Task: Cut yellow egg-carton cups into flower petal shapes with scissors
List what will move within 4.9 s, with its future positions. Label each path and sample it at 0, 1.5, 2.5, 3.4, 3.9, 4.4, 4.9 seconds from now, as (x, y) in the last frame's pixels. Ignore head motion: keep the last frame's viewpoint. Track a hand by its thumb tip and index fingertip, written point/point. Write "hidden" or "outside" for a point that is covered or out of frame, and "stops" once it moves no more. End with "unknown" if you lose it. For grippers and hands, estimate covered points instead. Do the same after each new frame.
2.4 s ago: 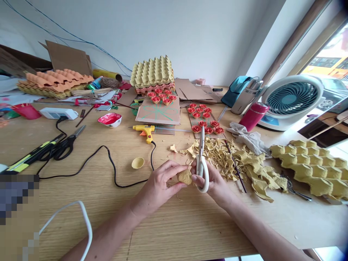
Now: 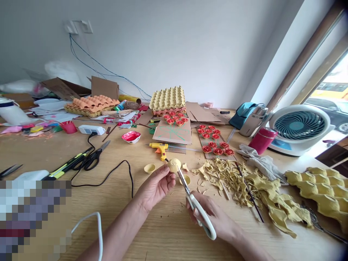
left hand: (170, 170)/(171, 167) (175, 171)/(174, 173) (174, 172)/(173, 173) (193, 173)/(182, 176) (190, 174)/(181, 178) (189, 174)/(180, 181) (178, 169)/(173, 171)
right hand: (190, 211)/(190, 214) (190, 211)/(191, 216) (188, 211)/(193, 215) (189, 207)/(197, 215) (188, 210)/(197, 217) (187, 210)/(196, 220) (183, 212)/(194, 218)

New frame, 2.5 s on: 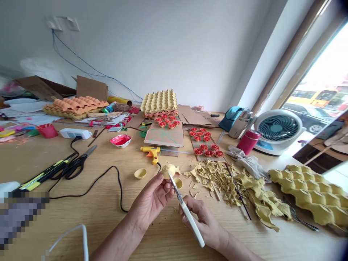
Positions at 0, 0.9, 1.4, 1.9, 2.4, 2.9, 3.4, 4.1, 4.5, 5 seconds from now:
white-handled scissors: (184, 207) (183, 206) (183, 209) (183, 210) (180, 209) (189, 197) (201, 181) (198, 184) (205, 180) (206, 178)
yellow egg-carton cup: (169, 171) (171, 168) (170, 169) (170, 170) (165, 168) (166, 169) (184, 196) (183, 200) (188, 190) (186, 187)
left hand: (165, 176)/(165, 178) (184, 176)/(174, 180) (182, 178)/(173, 183) (180, 178)/(171, 185) (170, 174)/(164, 176) (166, 170)/(161, 173) (186, 190)/(181, 199) (185, 190)/(183, 193) (189, 196)/(188, 192) (189, 195)/(187, 191)
right hand: (180, 216)/(185, 220) (180, 211)/(189, 219) (180, 215)/(189, 221) (179, 215)/(188, 224) (175, 217)/(186, 223) (184, 206)/(185, 207) (195, 198)/(190, 185) (192, 201)/(189, 190) (196, 191)/(193, 182) (196, 190)/(195, 182)

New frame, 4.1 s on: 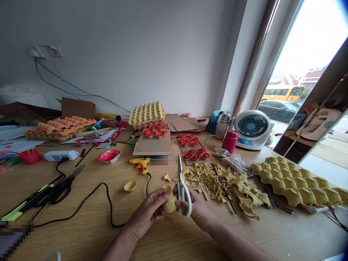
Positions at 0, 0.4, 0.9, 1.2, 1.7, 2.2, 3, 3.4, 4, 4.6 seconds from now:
white-handled scissors: (182, 187) (188, 182) (189, 180) (188, 182) (188, 183) (188, 180) (175, 202) (173, 206) stops
yellow egg-carton cup: (170, 204) (175, 195) (173, 192) (173, 192) (172, 192) (169, 184) (153, 175) (150, 175) (153, 177) (156, 178)
left hand: (170, 194)/(170, 198) (173, 199)/(175, 197) (174, 199)/(173, 196) (173, 198)/(172, 194) (172, 198)/(170, 193) (169, 192)/(166, 194) (153, 182)/(153, 185) (150, 181)/(149, 185) (155, 183)/(155, 187) (155, 186)/(157, 187)
right hand: (175, 204)/(175, 194) (180, 193)/(179, 186) (179, 192)/(181, 186) (179, 193)/(180, 187) (179, 194)/(179, 187) (178, 192)/(180, 187) (170, 211)/(172, 213) (168, 215)/(172, 218) (170, 217)/(172, 221) (171, 215)/(174, 218)

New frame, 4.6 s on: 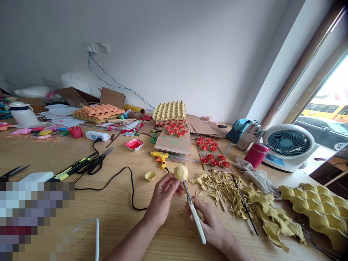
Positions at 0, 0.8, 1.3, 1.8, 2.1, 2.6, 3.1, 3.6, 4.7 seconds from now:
white-handled scissors: (192, 207) (192, 207) (192, 207) (192, 207) (193, 206) (190, 207) (189, 209) (187, 207) (200, 196)
yellow egg-carton cup: (181, 173) (180, 173) (180, 173) (181, 173) (180, 173) (178, 173) (176, 174) (176, 173) (174, 182)
left hand: (180, 181)/(180, 183) (181, 180)/(181, 183) (181, 180)/(180, 183) (181, 179)/(179, 183) (181, 179)/(179, 182) (184, 180)/(181, 182) (185, 181)/(182, 184) (178, 177)/(179, 183) (170, 186)/(173, 189)
right hand: (189, 214)/(191, 217) (188, 212)/(191, 216) (188, 212)/(191, 216) (189, 209)/(192, 217) (190, 208)/(194, 218) (186, 209)/(194, 218) (187, 211)/(197, 219) (186, 211)/(195, 219) (196, 200)/(197, 207)

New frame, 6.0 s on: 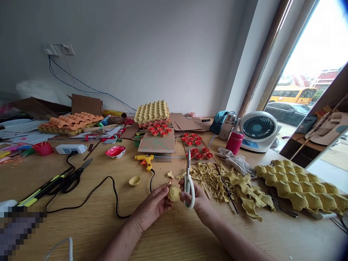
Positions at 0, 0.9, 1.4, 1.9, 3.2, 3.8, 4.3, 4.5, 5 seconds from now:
white-handled scissors: (188, 180) (191, 180) (187, 183) (176, 197) (176, 204) stops
yellow egg-carton cup: (174, 194) (175, 187) (170, 179) (157, 172) (159, 172) stops
yellow egg-carton cup: (174, 194) (175, 187) (170, 179) (157, 172) (159, 172) stops
left hand: (170, 189)/(174, 186) (175, 192)/(173, 189) (169, 186)/(166, 184) (154, 176)/(153, 178) (158, 178)/(157, 178) stops
right hand: (180, 195)/(180, 187) (181, 192)/(183, 184) (177, 195)/(180, 189) (174, 206)/(175, 210) (171, 213)/(174, 214) (173, 213)/(177, 214) stops

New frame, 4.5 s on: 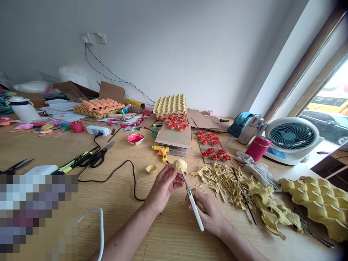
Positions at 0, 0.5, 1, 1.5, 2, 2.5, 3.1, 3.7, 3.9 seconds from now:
left hand: (178, 171)/(178, 172) (178, 171)/(178, 172) (178, 171)/(178, 171) (177, 171)/(176, 171) (177, 171)/(176, 171) (178, 172)/(177, 171) (179, 171)/(178, 171) (187, 176)/(183, 178) (187, 176)/(183, 178)

